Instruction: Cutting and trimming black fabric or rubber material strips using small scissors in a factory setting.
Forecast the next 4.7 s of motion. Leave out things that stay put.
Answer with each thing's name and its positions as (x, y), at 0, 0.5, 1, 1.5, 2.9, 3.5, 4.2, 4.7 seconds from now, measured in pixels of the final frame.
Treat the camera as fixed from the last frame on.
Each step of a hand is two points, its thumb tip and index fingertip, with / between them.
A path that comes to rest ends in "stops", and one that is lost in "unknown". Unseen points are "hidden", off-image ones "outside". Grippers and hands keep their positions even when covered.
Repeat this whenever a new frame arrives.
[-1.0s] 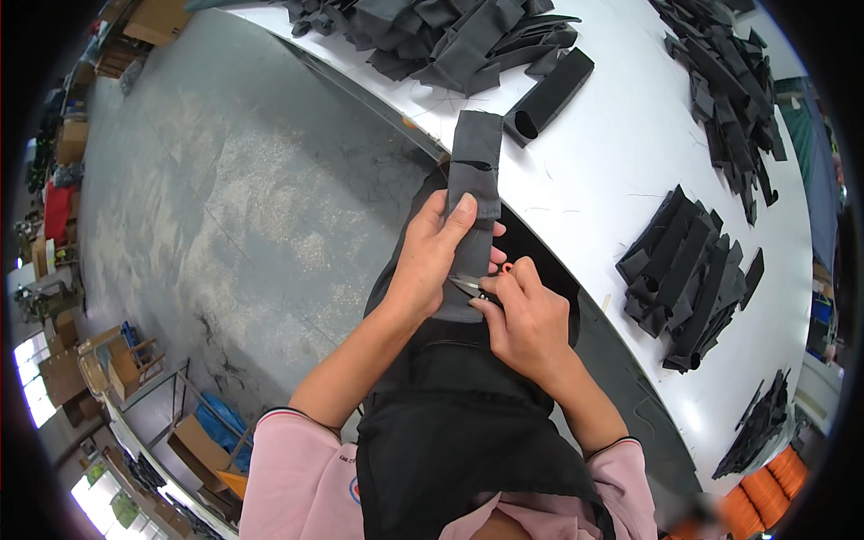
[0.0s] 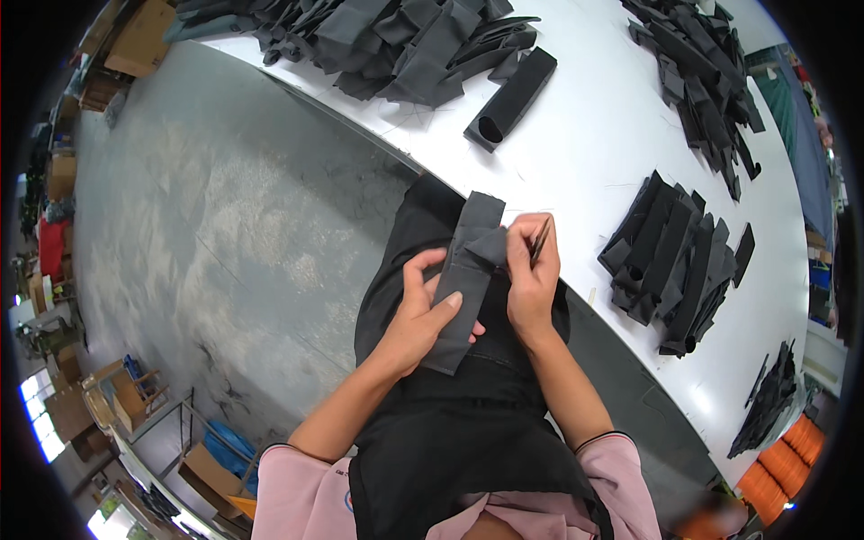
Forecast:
dark gray sewn fabric strip: (466, 281) (464, 312) (446, 320) (451, 314) (465, 267) (460, 265) (458, 272) (456, 282)
small thread snips with orange cord: (539, 244) (501, 237) (505, 312) (517, 299) (508, 254) (513, 274) (514, 281) (497, 272)
left hand: (463, 299)/(449, 257) (484, 336)/(459, 306) (460, 327)/(450, 282) (467, 332)/(455, 287) (468, 281)/(463, 278) (467, 273)/(453, 281) (461, 277)/(455, 282) (465, 297)/(464, 286)
right hand: (499, 237)/(502, 233) (479, 233)/(480, 241) (490, 319)/(502, 294) (508, 309)/(515, 288) (486, 263)/(487, 281) (504, 276)/(514, 261) (511, 286)/(518, 269) (501, 281)/(506, 263)

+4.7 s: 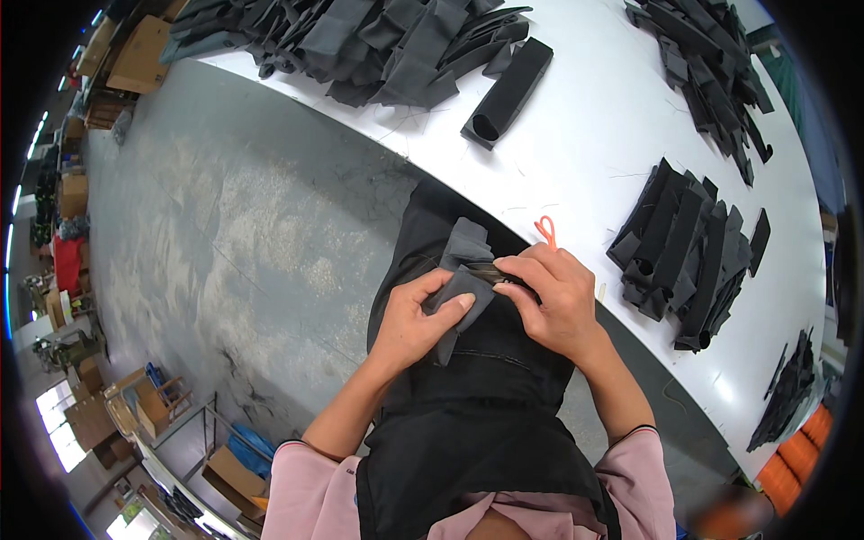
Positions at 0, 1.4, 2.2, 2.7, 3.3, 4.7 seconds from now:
small thread snips with orange cord: (499, 274) (518, 299) (505, 253) (499, 310) (491, 315) (504, 312)
left hand: (469, 300)/(469, 289) (481, 310)/(479, 302) (460, 274)/(470, 281) (450, 265)/(453, 271) (450, 268)/(445, 291) (459, 267)/(457, 287)
right hand: (504, 283)/(508, 265) (518, 305)/(521, 286) (485, 260)/(495, 253) (499, 316)/(501, 297) (493, 326)/(497, 305) (494, 319)/(511, 305)

